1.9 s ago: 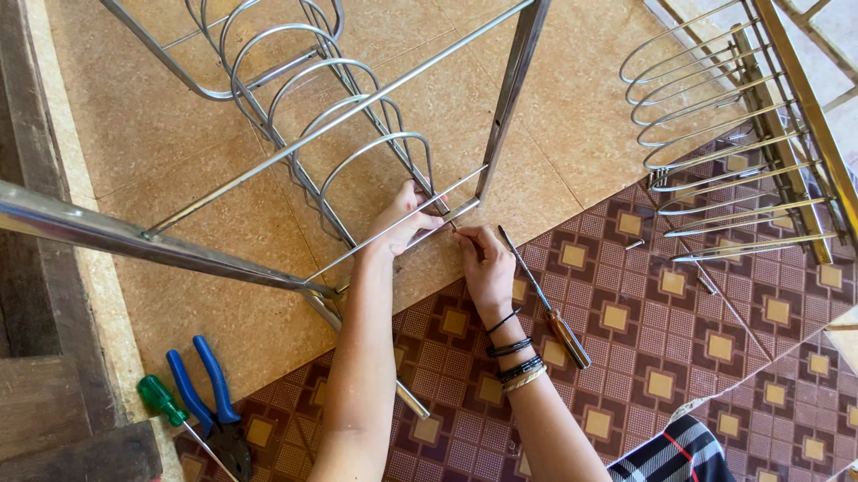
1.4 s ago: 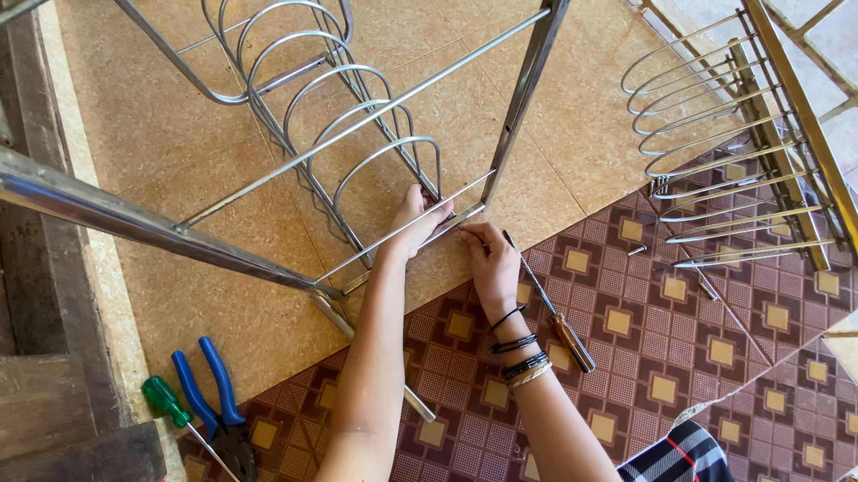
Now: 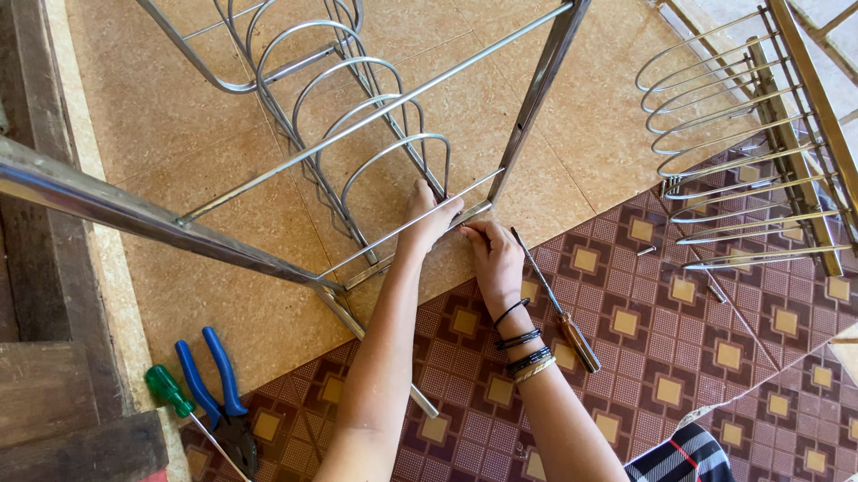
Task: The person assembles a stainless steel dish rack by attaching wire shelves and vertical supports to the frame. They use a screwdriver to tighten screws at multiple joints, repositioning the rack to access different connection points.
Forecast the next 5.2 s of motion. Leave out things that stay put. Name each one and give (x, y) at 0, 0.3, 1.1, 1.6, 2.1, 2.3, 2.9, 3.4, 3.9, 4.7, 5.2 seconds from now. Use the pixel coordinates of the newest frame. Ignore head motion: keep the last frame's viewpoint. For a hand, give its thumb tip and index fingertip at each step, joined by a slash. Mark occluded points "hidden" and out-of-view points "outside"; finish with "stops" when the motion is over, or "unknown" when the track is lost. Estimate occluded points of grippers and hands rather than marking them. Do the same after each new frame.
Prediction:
stainless steel dish rack: (335, 134) (334, 136) (338, 138) (336, 136) (338, 137) (339, 136) (341, 138) (342, 136) (337, 131) (323, 114) (325, 112)
orange-handled screwdriver: (559, 309) (559, 309) (559, 309) (559, 309) (559, 309) (559, 309) (559, 309) (559, 309) (559, 309) (523, 327) (520, 347)
left hand: (460, 201)/(432, 192) (460, 202)/(434, 193) (461, 200)/(437, 193) (461, 201)/(436, 194) (463, 201)/(437, 194) (463, 200)/(436, 192) (464, 202)/(435, 192) (467, 201)/(428, 184) (466, 203)/(424, 185) (458, 214)/(428, 192) (455, 229)/(452, 238)
right hand: (467, 229)/(473, 228) (464, 229)/(471, 231) (455, 234)/(469, 230) (462, 229)/(470, 232) (462, 233)/(470, 229) (463, 231)/(470, 233) (462, 232)/(474, 226) (464, 230)/(475, 229) (465, 225)/(473, 237) (527, 326)/(533, 328) (513, 347)/(520, 332)

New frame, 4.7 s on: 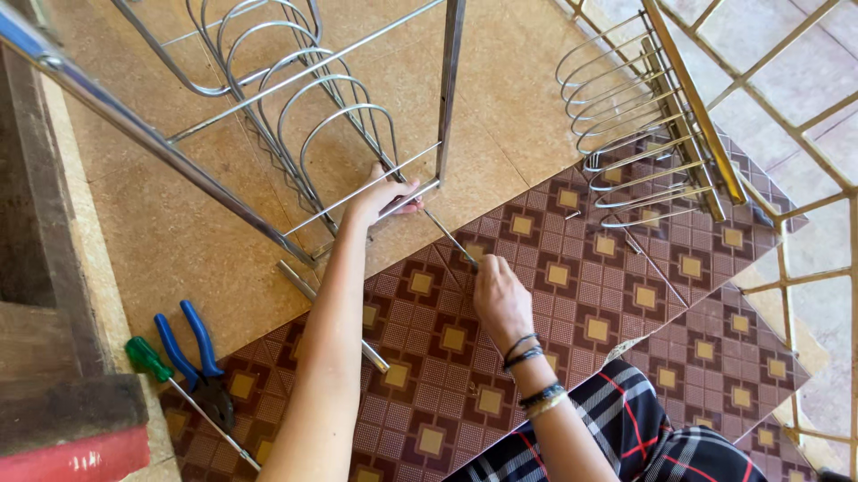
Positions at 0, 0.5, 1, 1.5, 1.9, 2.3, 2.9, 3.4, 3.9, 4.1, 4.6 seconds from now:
stainless steel dish rack: (298, 100) (300, 101) (300, 99) (307, 99) (307, 96) (307, 95) (309, 93) stops
left hand: (417, 181)/(393, 168) (419, 199)/(417, 209) (424, 196)/(423, 206) (424, 198)/(424, 207) (425, 199)/(425, 210) (422, 212)/(396, 197) (437, 227)/(425, 227) (440, 230)/(428, 232) (445, 231)/(430, 233) stops
right hand: (480, 267)/(486, 270) (468, 283)/(473, 272) (469, 275)/(475, 266) (470, 276)/(476, 266) (470, 277)/(477, 267) (469, 276)/(476, 268) (468, 277)/(474, 267) (458, 283)/(475, 269) (459, 287)/(478, 270) (470, 280)/(484, 280) (467, 279)/(484, 280)

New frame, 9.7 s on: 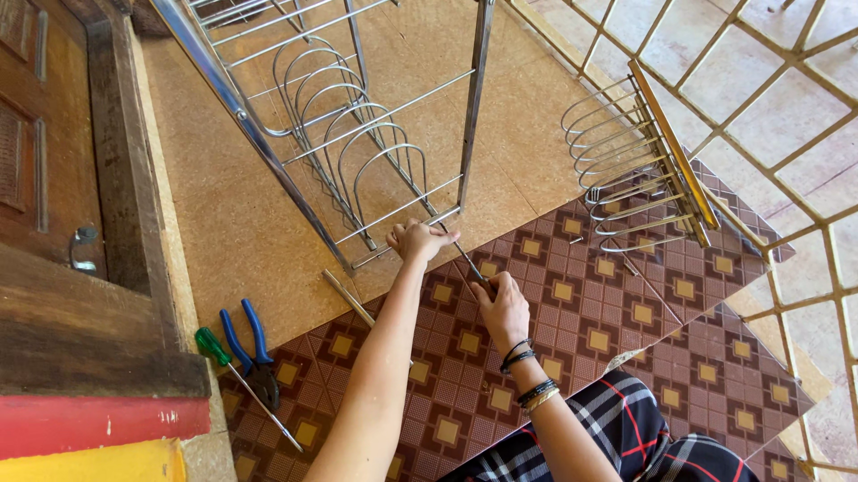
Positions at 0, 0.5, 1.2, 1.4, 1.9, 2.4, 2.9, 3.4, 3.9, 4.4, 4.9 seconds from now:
right hand: (476, 283)/(495, 287) (476, 277)/(496, 284) (478, 275)/(492, 292) (474, 279)/(494, 283) (471, 278)/(491, 284) (473, 279)/(492, 284) (469, 274)/(482, 274) (477, 280)/(488, 276) (480, 277)/(490, 275) (481, 279)/(489, 275) (473, 277)/(483, 279)

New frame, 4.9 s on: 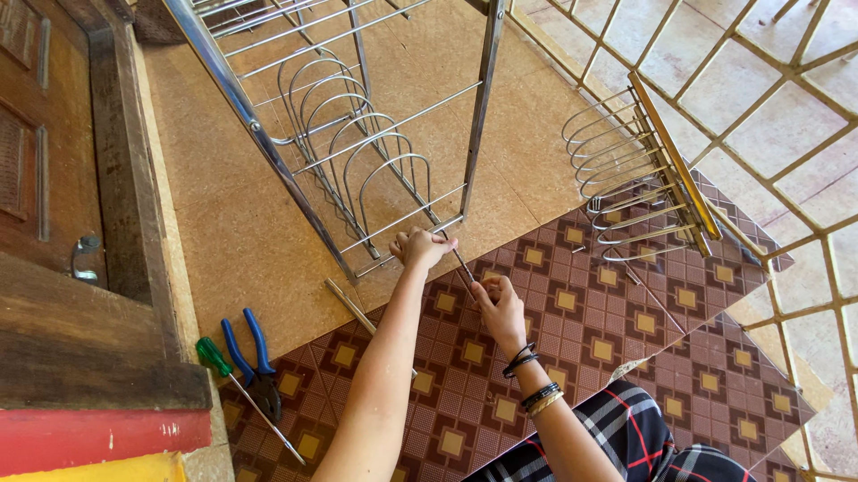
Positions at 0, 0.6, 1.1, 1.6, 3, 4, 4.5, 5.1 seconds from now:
stainless steel dish rack: (359, 126) (355, 128) (355, 128) (350, 125) (410, 54) (393, 36) (364, 43) (341, 43)
orange-handled screwdriver: (476, 284) (481, 281) (478, 283) (514, 263) (509, 273) (509, 273) (509, 273) (511, 266)
left hand: (460, 243)/(448, 247) (461, 242)/(442, 252) (464, 243)/(442, 249) (459, 255)/(446, 247) (438, 237)/(442, 244) (308, 120)/(313, 125) (329, 134)/(331, 134) (350, 150)/(345, 151)
right hand: (475, 286)/(484, 288) (484, 280)/(489, 288) (477, 285)/(480, 300) (515, 276)/(514, 265) (435, 241)/(454, 231) (474, 232)/(481, 224) (518, 188)/(541, 203) (512, 247)/(531, 238)

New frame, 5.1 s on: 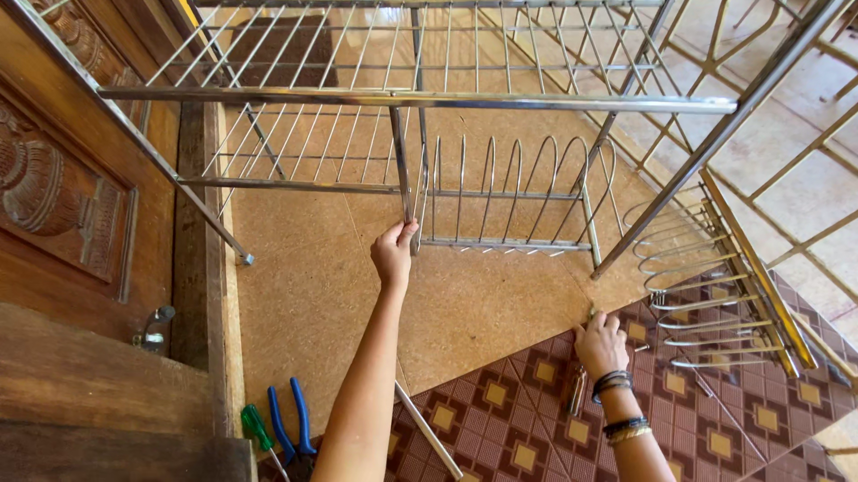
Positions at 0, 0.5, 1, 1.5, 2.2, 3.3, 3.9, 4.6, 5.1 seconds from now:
stainless steel dish rack: (416, 120) (413, 115) (421, 119) (412, 120) (413, 121) (382, 169) (387, 144) (458, 157) (458, 157)
orange-handled screwdriver: (585, 359) (582, 349) (628, 277) (619, 261) (624, 271) (509, 261) (508, 334) (573, 371) (590, 375)
short steel tube: (422, 424) (422, 424) (422, 424) (422, 424) (422, 424) (422, 424) (422, 424) (479, 409) (453, 358)
left hand: (415, 222)/(409, 221) (389, 211)/(392, 218) (314, 183)/(324, 192) (317, 185)/(322, 190) (167, 195)/(191, 194) (214, 334)/(241, 325) (435, 299)/(420, 282) (505, 402)/(492, 380) (497, 361)/(491, 349)
right hand: (577, 327)/(598, 317) (571, 328)/(578, 329) (625, 244)/(644, 227) (610, 241)/(629, 205) (632, 221)/(654, 190) (479, 213)/(491, 202) (478, 321)/(502, 314) (549, 355)/(555, 340) (571, 358)/(568, 351)

